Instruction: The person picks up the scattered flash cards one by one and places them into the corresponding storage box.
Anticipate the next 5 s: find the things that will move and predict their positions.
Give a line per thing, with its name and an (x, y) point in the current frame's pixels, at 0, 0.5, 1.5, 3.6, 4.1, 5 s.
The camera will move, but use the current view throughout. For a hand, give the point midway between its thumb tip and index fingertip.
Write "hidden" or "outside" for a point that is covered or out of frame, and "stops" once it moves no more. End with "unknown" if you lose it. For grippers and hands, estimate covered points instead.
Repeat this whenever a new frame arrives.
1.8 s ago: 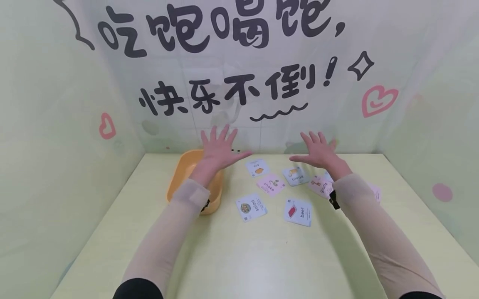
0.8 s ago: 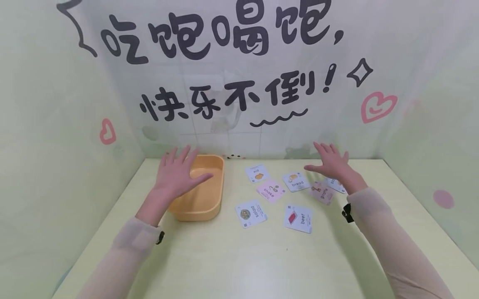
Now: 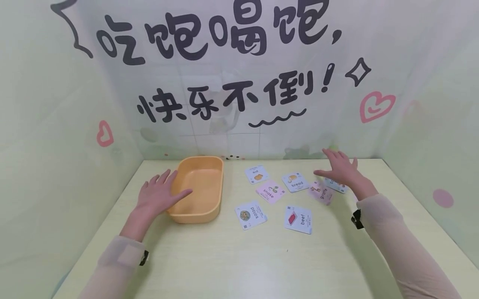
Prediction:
pink frog flash card: (368, 199) (368, 199) (368, 199) (365, 198) (355, 188) (311, 176)
right hand: (312, 161) (321, 165) (348, 178) (367, 195) (363, 186) (318, 173)

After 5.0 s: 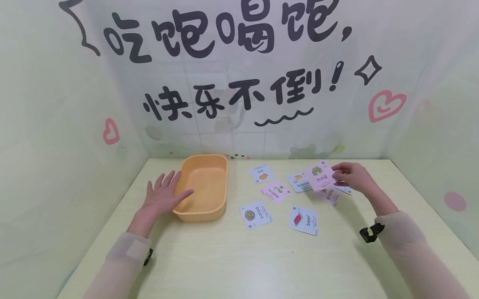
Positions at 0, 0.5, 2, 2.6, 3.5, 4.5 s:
pink frog flash card: (320, 176) (299, 170) (229, 174) (210, 180) (210, 190) (210, 200)
right hand: (325, 174) (303, 167) (233, 169) (214, 176) (213, 182) (219, 184)

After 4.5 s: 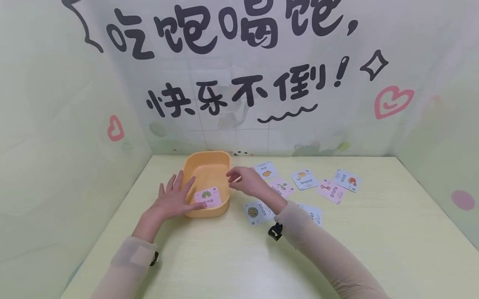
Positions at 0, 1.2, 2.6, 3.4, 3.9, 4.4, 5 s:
left hand: (193, 190) (198, 192) (197, 172) unknown
right hand: (222, 181) (273, 186) (288, 191) (302, 195) (303, 196) (306, 198) (305, 200)

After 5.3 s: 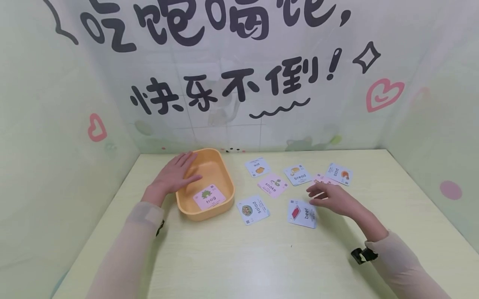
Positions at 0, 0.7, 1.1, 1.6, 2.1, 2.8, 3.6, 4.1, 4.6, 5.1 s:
blue beef flash card: (302, 213) (302, 213) (302, 213) (301, 213) (301, 214) (301, 213) (300, 210) (300, 211) (299, 204) (296, 201)
right hand: (300, 198) (302, 200) (301, 203) (299, 214) (301, 215) (302, 215) (299, 211) (299, 212) (298, 200) (297, 193)

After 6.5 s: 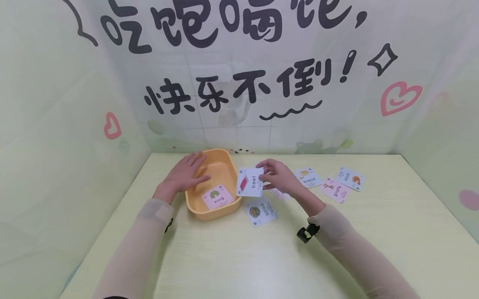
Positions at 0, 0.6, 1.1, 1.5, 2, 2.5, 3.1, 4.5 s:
blue beef flash card: (250, 182) (227, 188) (223, 192) (224, 191) (213, 199) stops
right hand: (251, 173) (227, 178) (223, 181) (224, 181) (224, 183) (234, 177) (258, 170) (298, 168)

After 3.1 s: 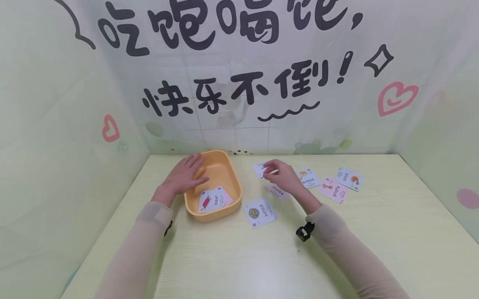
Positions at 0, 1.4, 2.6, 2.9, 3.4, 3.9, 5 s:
blue bread flash card: (308, 179) (308, 179) (305, 179) (304, 179) (300, 182) (300, 179) (254, 174)
right hand: (257, 171) (297, 168) (303, 177) (300, 178) (295, 183) (295, 178) (249, 175)

